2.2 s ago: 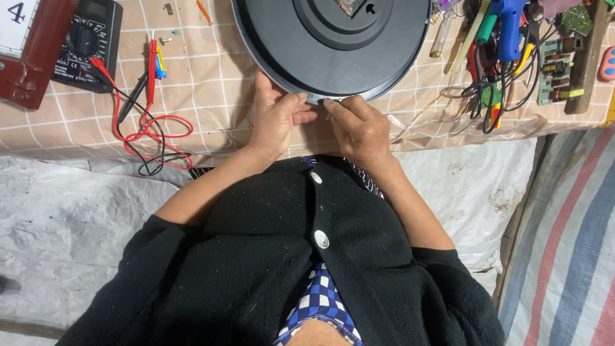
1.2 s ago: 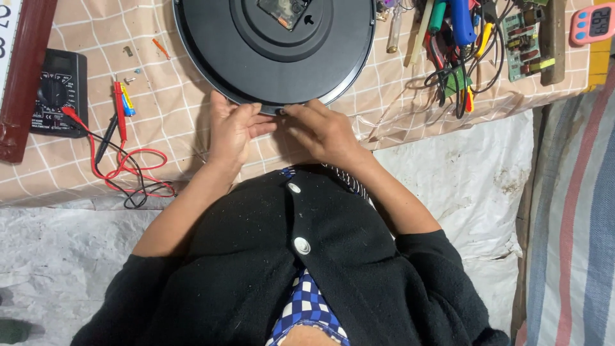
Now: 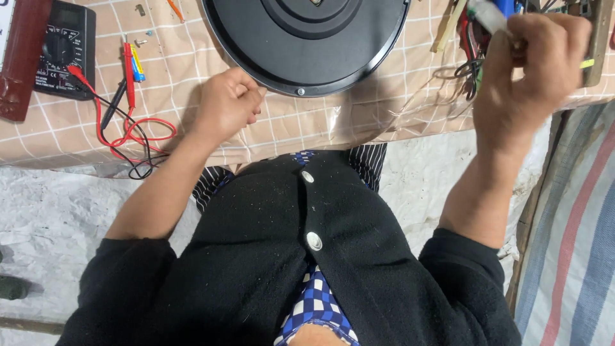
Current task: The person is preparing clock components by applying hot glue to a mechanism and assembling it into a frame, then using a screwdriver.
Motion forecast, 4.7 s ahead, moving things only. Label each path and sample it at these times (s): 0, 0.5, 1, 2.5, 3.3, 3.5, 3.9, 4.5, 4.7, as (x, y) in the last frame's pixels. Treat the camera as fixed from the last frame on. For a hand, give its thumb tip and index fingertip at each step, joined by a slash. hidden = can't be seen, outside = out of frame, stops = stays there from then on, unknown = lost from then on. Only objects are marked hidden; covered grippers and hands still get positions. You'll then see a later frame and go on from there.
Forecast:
round black wall clock: (306, 31) (308, 36) (305, 39) (303, 39) (305, 45) (304, 47) (301, 47) stops
clear-handled screwdriver: (488, 17) (329, 93) (306, 98) (291, 108) (302, 102) (299, 101) (292, 99) hidden hidden
left hand: (264, 91)/(260, 97) (302, 99)/(295, 87) (303, 98)/(294, 95) (313, 109)/(312, 90) (323, 110)/(317, 95) (320, 108)/(311, 99) (317, 103)/(311, 97) stops
right hand: (510, 30)/(506, 31) (350, 86)/(343, 87) (327, 83)/(314, 90) (292, 93)/(332, 88) (319, 93)/(333, 95) (310, 90)/(332, 91) (297, 92)/(327, 82) (306, 86)/(329, 83) (300, 86)/(325, 81)

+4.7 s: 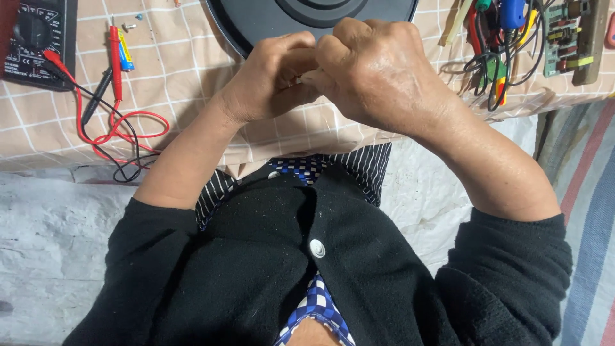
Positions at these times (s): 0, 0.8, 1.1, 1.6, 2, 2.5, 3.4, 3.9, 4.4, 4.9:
round black wall clock: (312, 14) (302, 26) (304, 25) (307, 18) (306, 16) (303, 21) (304, 16) (304, 3) (307, 9) (308, 10)
clear-handled screwdriver: hidden (310, 78) (315, 77) (329, 60) (331, 59) (320, 66) (343, 59) outside (451, 0) (443, 2)
left hand: (328, 84)/(325, 79) (230, 63)/(237, 62) (236, 43)/(243, 55) (247, 52)/(249, 39) (274, 64)/(270, 63) (277, 65)/(268, 54) (278, 67)/(270, 50) (296, 78)/(264, 48) (290, 75)/(259, 41) (298, 72)/(260, 40)
right hand: (310, 65)/(339, 59) (306, 60)/(344, 56) (314, 57)/(349, 54) (336, 48)/(336, 40) (338, 51)/(333, 39) (323, 60)/(331, 53) (359, 36)/(374, 51) outside/(523, 2) (440, 18)/(443, 19) (423, 32)/(431, 15)

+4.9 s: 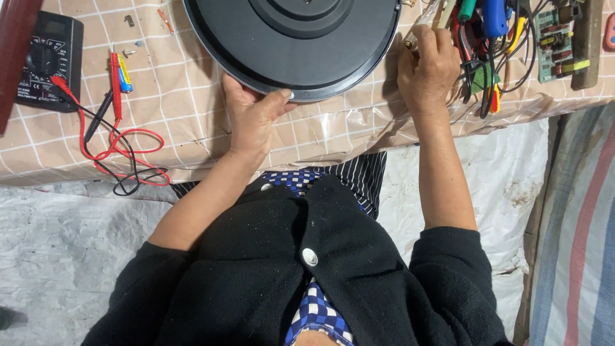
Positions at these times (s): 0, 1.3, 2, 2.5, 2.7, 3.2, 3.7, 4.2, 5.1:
round black wall clock: (292, 35) (285, 9) (286, 7) (288, 10) (290, 10) (289, 12) (294, 12) (296, 14) (294, 22)
clear-handled screwdriver: (424, 21) outside stops
small silver screw: (291, 95) (274, 94) (274, 96) (277, 104) (279, 106) (277, 110) (275, 114) stops
left hand: (286, 92)/(250, 64) (242, 71)/(222, 65) (245, 70)/(221, 51) (251, 81)/(205, 49) (253, 85)/(209, 44) (254, 84)/(211, 54) (254, 94)/(206, 57) (255, 96)/(207, 57) (250, 94)/(205, 50)
right hand: (409, 49)/(414, 33) (384, 30)/(384, 14) (389, 13)/(390, 23) (395, 20)/(393, 22) (395, 21)/(394, 22) (392, 24)/(396, 22) (398, 32)/(405, 25) (398, 40)/(407, 28) (394, 41)/(401, 20)

